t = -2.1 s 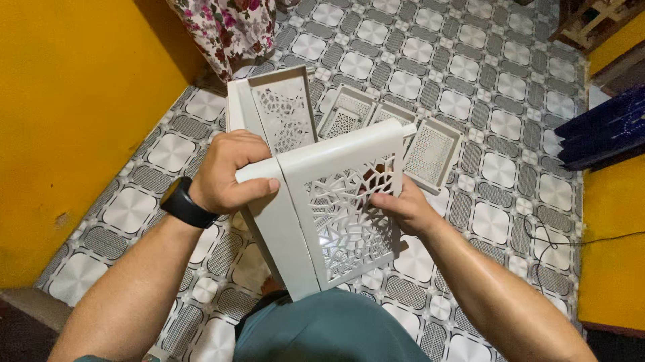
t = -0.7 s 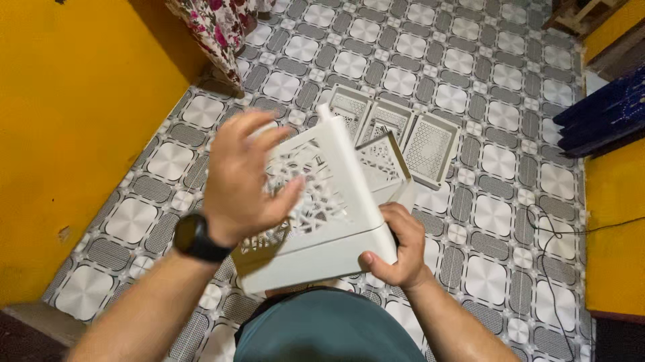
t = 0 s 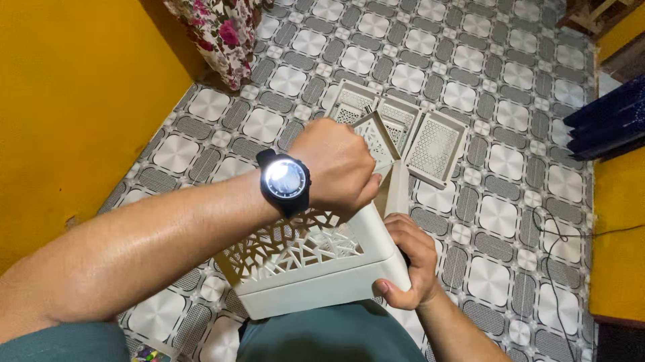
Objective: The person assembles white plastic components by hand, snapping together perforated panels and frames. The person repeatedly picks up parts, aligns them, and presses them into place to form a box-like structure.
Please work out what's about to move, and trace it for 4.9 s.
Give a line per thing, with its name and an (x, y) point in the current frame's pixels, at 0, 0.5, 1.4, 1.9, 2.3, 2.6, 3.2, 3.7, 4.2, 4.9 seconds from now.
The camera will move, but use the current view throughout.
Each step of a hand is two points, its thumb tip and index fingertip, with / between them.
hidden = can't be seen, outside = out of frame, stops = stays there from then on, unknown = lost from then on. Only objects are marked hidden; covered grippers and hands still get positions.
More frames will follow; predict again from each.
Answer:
white plastic rack tray with lattice side panels: (322, 241) (324, 232) (334, 214) (341, 200) (373, 167) (319, 187) (341, 220) (338, 209) (347, 221) (323, 231)
left hand: (375, 180)/(344, 179) (392, 218)/(360, 217) (369, 144)/(325, 141) (364, 142)/(329, 76) (287, 208)/(295, 186) (300, 220)/(273, 195) (343, 279)/(313, 236) (350, 276)/(319, 226) (354, 282)/(324, 235) (344, 293)/(325, 245)
right hand: (377, 281)/(379, 243) (374, 271)/(388, 217) (424, 241)/(441, 192) (440, 227)/(455, 183) (467, 221)/(466, 193) (442, 227)/(453, 202) (415, 156)/(407, 171) (430, 135)/(435, 107) (399, 172)/(422, 177) (447, 208)/(484, 177)

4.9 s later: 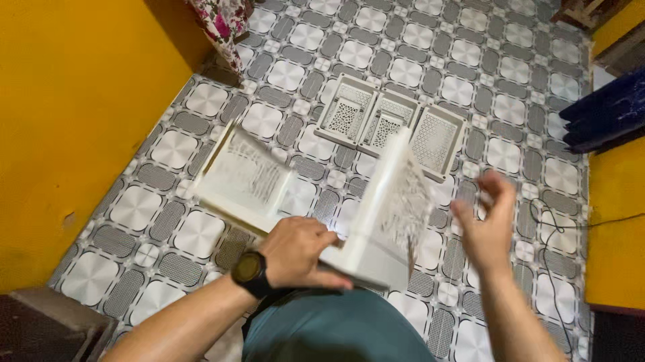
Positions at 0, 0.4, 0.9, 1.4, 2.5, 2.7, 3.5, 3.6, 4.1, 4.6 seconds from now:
white plastic rack tray with lattice side panels: (328, 226) (340, 151) (380, 104) (284, 210) (240, 265) (244, 263) (236, 252) (235, 256) (233, 252) (232, 260)
left hand: (349, 288)/(330, 241) (381, 162)/(361, 144) (456, 154)/(459, 97) (285, 103)/(248, 90) (277, 176)/(264, 177) (278, 183)/(262, 184) (289, 162)/(273, 174) (289, 163)/(274, 171) (281, 158)/(270, 173) (269, 160)/(258, 168)
right hand: (451, 202)/(487, 171) (332, 267)/(366, 206) (411, 141)/(420, 130) (341, 213)/(341, 197) (318, 241)/(315, 203) (322, 250)/(312, 215) (298, 203)/(292, 169) (298, 209)/(293, 173) (309, 212)/(308, 192) (317, 228)/(317, 198)

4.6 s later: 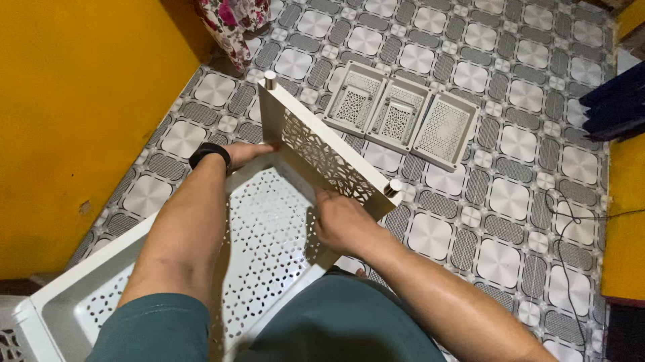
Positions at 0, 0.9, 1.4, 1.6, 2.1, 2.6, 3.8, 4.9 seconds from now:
white plastic rack tray with lattice side panels: (237, 251) (237, 249) (215, 233) (214, 235) (213, 235) (224, 242) (255, 198) (338, 188)
left hand: (274, 149)/(264, 157) (278, 157)/(259, 162) (295, 143)/(274, 145) (296, 141)/(276, 144) (297, 140)/(279, 145) (292, 144)/(280, 162) (234, 83)/(226, 92) (249, 97)/(249, 113)
right hand: (321, 221)/(322, 190) (328, 231)/(330, 216) (315, 203)/(316, 183) (311, 194)/(312, 169) (299, 188)/(302, 153) (303, 213)/(304, 168) (338, 208)/(334, 178) (366, 63)/(368, 84)

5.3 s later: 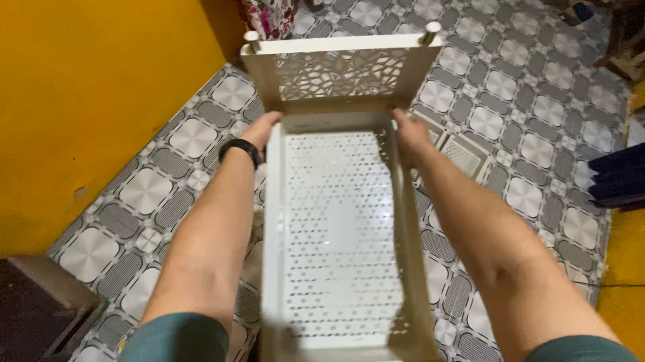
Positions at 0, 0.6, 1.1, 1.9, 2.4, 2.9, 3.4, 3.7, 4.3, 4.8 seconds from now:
white plastic rack tray with lattice side panels: (341, 216) (339, 219) (338, 219) (337, 221) (337, 229) (345, 224) (344, 222) (347, 219) (343, 213) (334, 208)
left hand: (281, 112)/(291, 124) (297, 114)/(291, 119) (294, 118)/(285, 123) (291, 145)/(295, 137) (296, 143)/(296, 129) (301, 137)/(300, 126) (301, 134)/(298, 123) (302, 131)/(302, 133) (301, 130)/(303, 130) (293, 124)/(294, 125)
right hand: (395, 112)/(395, 125) (374, 114)/(381, 120) (361, 121)/(402, 126) (321, 167)/(332, 121) (318, 166)/(330, 120) (317, 157)/(330, 115) (328, 161)/(349, 117) (326, 158)/(346, 116) (328, 150)/(342, 106) (345, 141)/(351, 100)

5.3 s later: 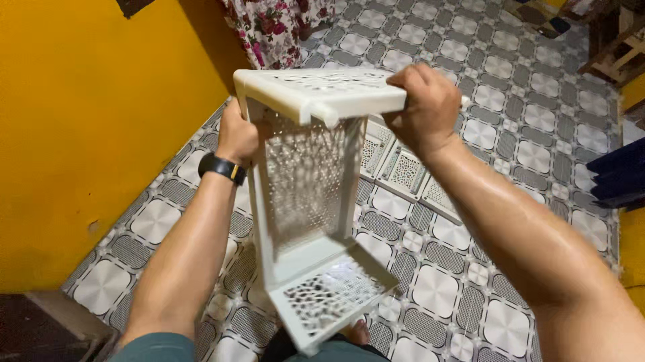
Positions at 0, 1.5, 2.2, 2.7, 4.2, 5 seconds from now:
white plastic rack tray with lattice side panels: (307, 191) (368, 234) (368, 239) (362, 254) (357, 253) (359, 242)
left hand: (267, 122)/(266, 103) (323, 145)/(322, 149) (319, 150)/(338, 149) (322, 157)/(336, 162) (442, 248)/(404, 226) (443, 264)/(414, 257)
right hand: (384, 88)/(392, 82) (424, 248)/(420, 199) (420, 198)/(452, 151) (367, 153)/(389, 173) (424, 268)/(447, 232) (426, 293)/(461, 257)

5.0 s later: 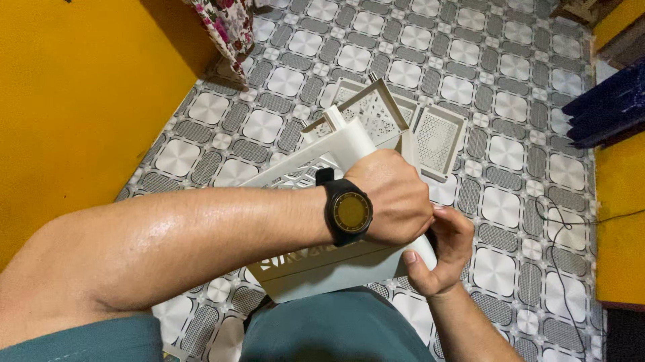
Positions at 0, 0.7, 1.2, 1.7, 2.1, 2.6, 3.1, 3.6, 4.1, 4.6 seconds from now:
white plastic rack tray with lattice side panels: (338, 211) (350, 211) (341, 197) (342, 170) (342, 176) (344, 182) (411, 116) (355, 139) (353, 172) (318, 186)
left hand: (423, 220)/(394, 218) (421, 224)/(401, 224) (410, 192)/(418, 154) (262, 192)/(279, 191) (256, 221)/(272, 214) (255, 234)/(262, 218) (346, 177)/(340, 122) (368, 190)/(371, 166) (313, 239)/(311, 192) (281, 206)/(285, 194)
right hand: (410, 250)/(441, 210) (408, 265)/(445, 223) (402, 230)/(438, 192) (432, 214)/(471, 185) (485, 234)/(482, 189) (404, 192)/(397, 187) (373, 190)/(433, 172) (395, 220)/(438, 185) (441, 173)/(432, 164) (407, 185)/(435, 165)

